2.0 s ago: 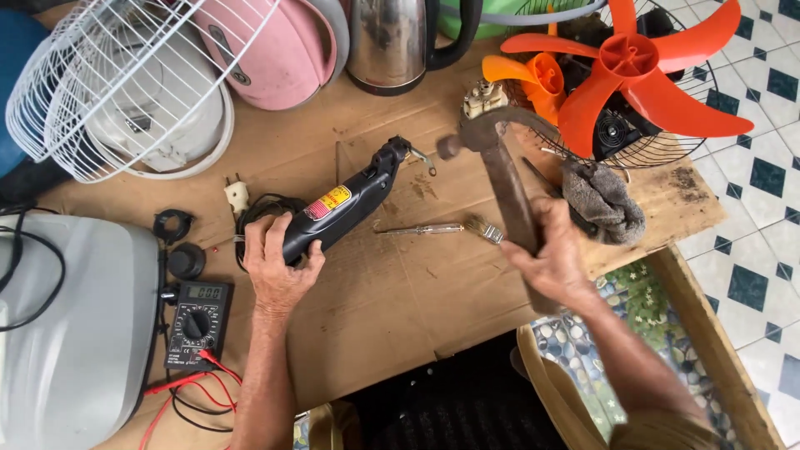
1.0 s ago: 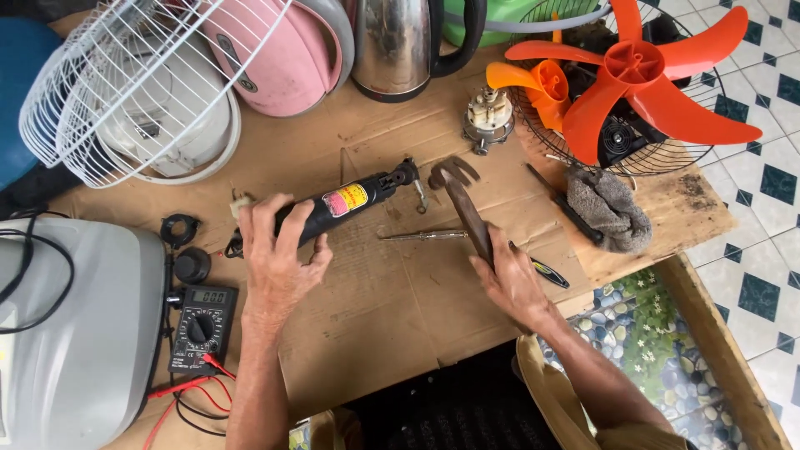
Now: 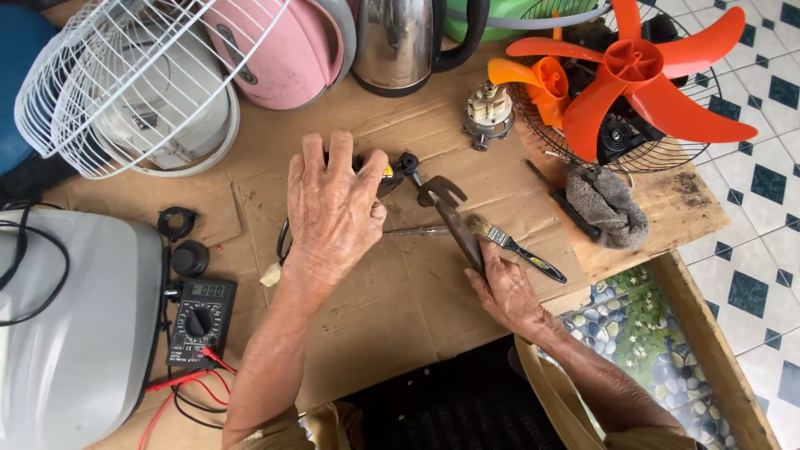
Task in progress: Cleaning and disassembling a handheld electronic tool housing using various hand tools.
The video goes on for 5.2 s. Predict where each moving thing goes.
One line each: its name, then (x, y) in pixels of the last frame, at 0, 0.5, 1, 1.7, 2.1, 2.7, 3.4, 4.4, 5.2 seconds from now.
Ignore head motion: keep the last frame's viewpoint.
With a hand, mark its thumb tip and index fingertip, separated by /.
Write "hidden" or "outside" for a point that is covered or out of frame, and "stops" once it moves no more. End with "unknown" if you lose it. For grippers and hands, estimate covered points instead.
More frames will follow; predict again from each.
left hand: (362, 205)/(368, 174) (364, 205)/(369, 178) (359, 206)/(366, 181) (357, 210)/(363, 185) (359, 211)/(365, 186) (356, 215)/(360, 192) (362, 219)/(362, 190) (358, 221)/(362, 194) (357, 225)/(359, 195)

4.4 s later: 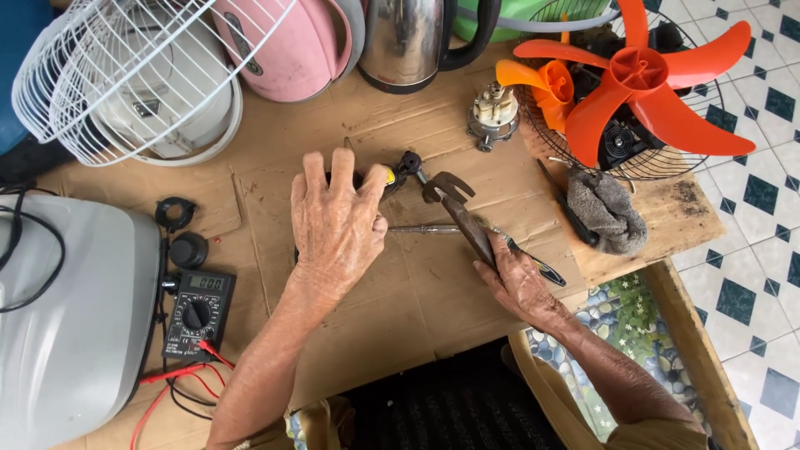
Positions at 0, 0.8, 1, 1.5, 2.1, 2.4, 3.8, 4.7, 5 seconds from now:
claw hammer with wooden handle: (471, 233) (478, 231) (480, 229) (482, 231) (470, 233) (465, 236) (542, 220) (548, 238) (548, 238)
black plastic housing with power cord: (361, 183) (358, 187) (359, 188) (357, 189) (356, 191) (353, 194) (339, 198) (350, 183) (340, 186)
left hand: (361, 218)/(367, 192) (360, 223)/(364, 193) (361, 224)/(367, 193) (356, 224)/(362, 200) (355, 222)/(363, 197) (352, 223)/(356, 196) (273, 212)/(268, 201) (339, 255)/(335, 209) (360, 243)/(339, 195)
right hand: (475, 266)/(481, 234) (472, 269)/(482, 239) (478, 267)/(485, 234) (482, 265)/(490, 237) (474, 269)/(484, 242) (470, 271)/(477, 243) (545, 239)/(553, 210) (374, 223)/(383, 204) (374, 215)/(385, 206)

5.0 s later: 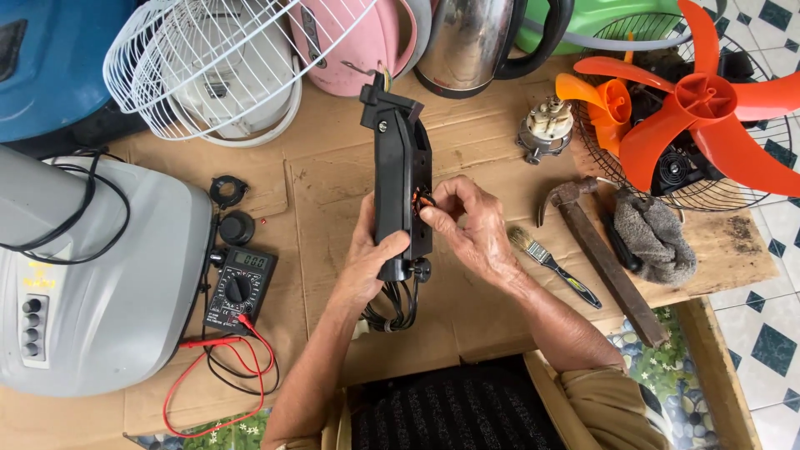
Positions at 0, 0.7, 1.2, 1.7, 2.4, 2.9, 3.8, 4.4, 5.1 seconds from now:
black plastic housing with power cord: (399, 177) (401, 179) (393, 185) (383, 194) (410, 207) (420, 187) (365, 203) (362, 191) (373, 181)
left hand: (413, 235)/(395, 187) (419, 224)/(395, 178) (417, 231)/(390, 185) (387, 225)/(375, 200) (402, 250)/(411, 213) (402, 220)/(415, 201) (408, 206)/(384, 196) (402, 181)/(372, 187) (377, 199)/(359, 157)
right hand: (425, 210)/(437, 203) (428, 211)/(435, 219) (421, 215)/(434, 213) (406, 235)/(397, 225) (464, 206)/(434, 199) (426, 174)/(418, 161) (463, 168)/(450, 154) (415, 174)/(396, 134) (488, 184)/(485, 132)

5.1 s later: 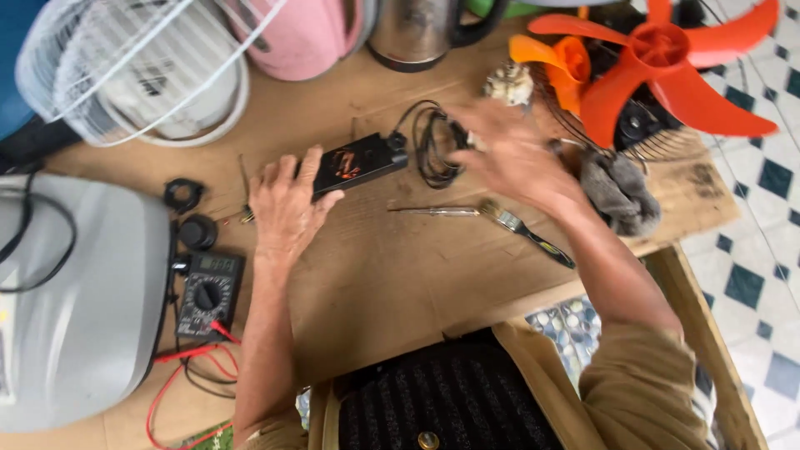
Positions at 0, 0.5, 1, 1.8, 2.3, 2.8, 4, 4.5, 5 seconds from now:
claw hammer with wooden handle: (570, 157) (576, 208) (498, 184) (439, 188) (430, 181) (426, 176) (412, 173) (417, 176) (425, 167)
left hand: (341, 188)/(316, 146) (350, 188)/(322, 146) (346, 192)/(319, 151) (346, 190)/(320, 152) (354, 189)/(322, 149) (357, 195)/(325, 154) stops
right hand: (451, 161)/(441, 107) (561, 221)/(583, 204) (482, 225)/(493, 206) (439, 221)/(445, 198) (435, 220)/(436, 195) (429, 210)/(437, 186) (417, 208)/(423, 183) (429, 207)/(436, 187) (432, 199)/(441, 177)

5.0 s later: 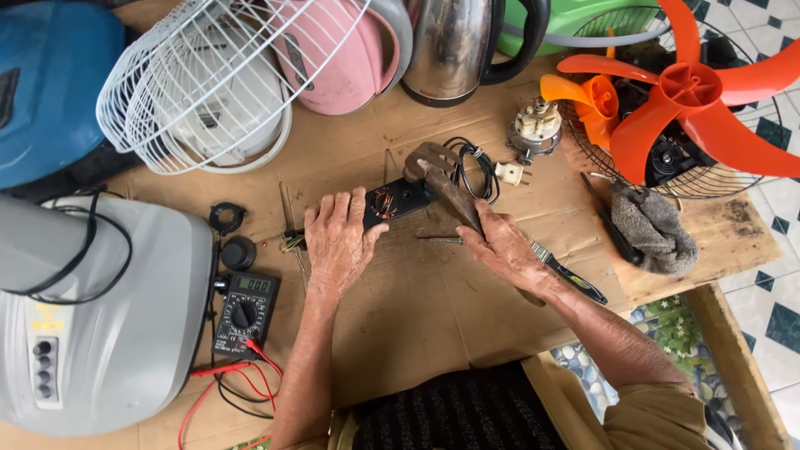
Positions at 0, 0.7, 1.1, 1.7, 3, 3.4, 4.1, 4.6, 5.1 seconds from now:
claw hammer with wooden handle: (461, 207) (471, 239) (459, 241) (463, 235) (426, 215) (400, 228) (437, 207) (463, 210) (468, 222)
left hand: (390, 226)/(359, 190) (388, 226)/(359, 191) (387, 225)/(359, 190) (388, 228)/(360, 192) (366, 236)/(339, 200) (364, 230)/(312, 186) (364, 235)/(338, 202) stops
right hand: (460, 232)/(468, 210) (472, 268)/(477, 250) (458, 267)/(462, 249) (464, 262)/(469, 244) (430, 244)/(432, 224) (408, 247)/(409, 227) (442, 232)/(442, 212) (463, 234)/(468, 209) (469, 254)/(471, 232)

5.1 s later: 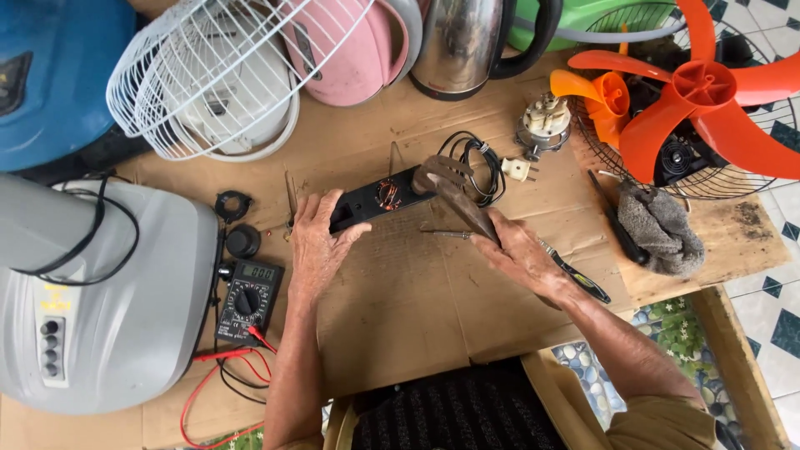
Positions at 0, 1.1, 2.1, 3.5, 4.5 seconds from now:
claw hammer with wooden handle: (474, 215) (467, 238) (446, 253) (594, 217) (598, 238)
left hand: (370, 225)/(343, 192) (371, 225)/(342, 191) (368, 228)/(344, 190) (370, 226)/(344, 192) (338, 221)/(343, 226)
right hand: (474, 247)/(477, 225) (463, 272)/(471, 253) (448, 277)/(445, 257) (592, 237)/(605, 218) (436, 202)/(426, 153)

